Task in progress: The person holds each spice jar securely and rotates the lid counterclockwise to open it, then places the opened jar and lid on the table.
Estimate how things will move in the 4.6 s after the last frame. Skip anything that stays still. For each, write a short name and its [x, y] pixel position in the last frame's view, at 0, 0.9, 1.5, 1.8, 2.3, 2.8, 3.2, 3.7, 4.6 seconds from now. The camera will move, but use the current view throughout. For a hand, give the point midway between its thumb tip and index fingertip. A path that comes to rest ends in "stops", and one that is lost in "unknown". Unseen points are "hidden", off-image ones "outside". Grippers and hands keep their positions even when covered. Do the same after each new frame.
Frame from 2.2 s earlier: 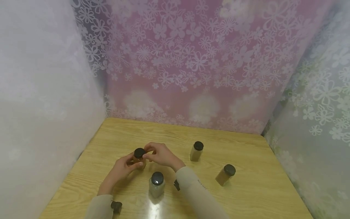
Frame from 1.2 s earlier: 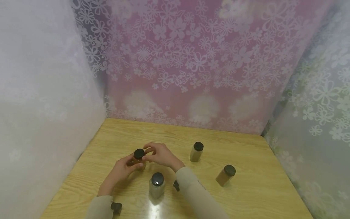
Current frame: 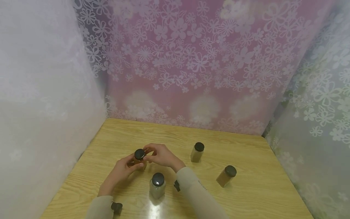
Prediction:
black lid of the red-brown spice jar: [140, 154] [140, 154] [140, 154] [140, 154] [140, 154] [140, 154] [140, 154] [140, 156] [141, 172]
right hand: [147, 154] [143, 154] [144, 155] [143, 155] [143, 155] [144, 154] [143, 154] [143, 157] [147, 169]

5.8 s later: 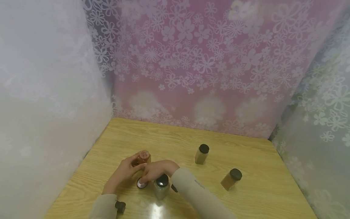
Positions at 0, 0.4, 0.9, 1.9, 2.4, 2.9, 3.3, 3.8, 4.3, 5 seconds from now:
left hand: [149, 158] [148, 157] [149, 158] [154, 175] [166, 186] stops
right hand: [147, 183] [144, 180] [150, 170] [162, 180] [162, 180] [163, 181] [164, 179] [169, 181] [164, 180] [167, 182]

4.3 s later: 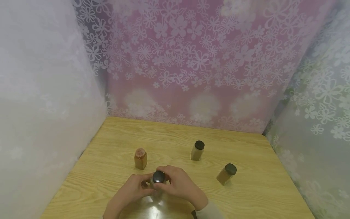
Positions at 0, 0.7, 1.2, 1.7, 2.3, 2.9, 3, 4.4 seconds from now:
right hand: [159, 177] [163, 179] [159, 176] [166, 178] [157, 176] [164, 177] [163, 177] [160, 176]

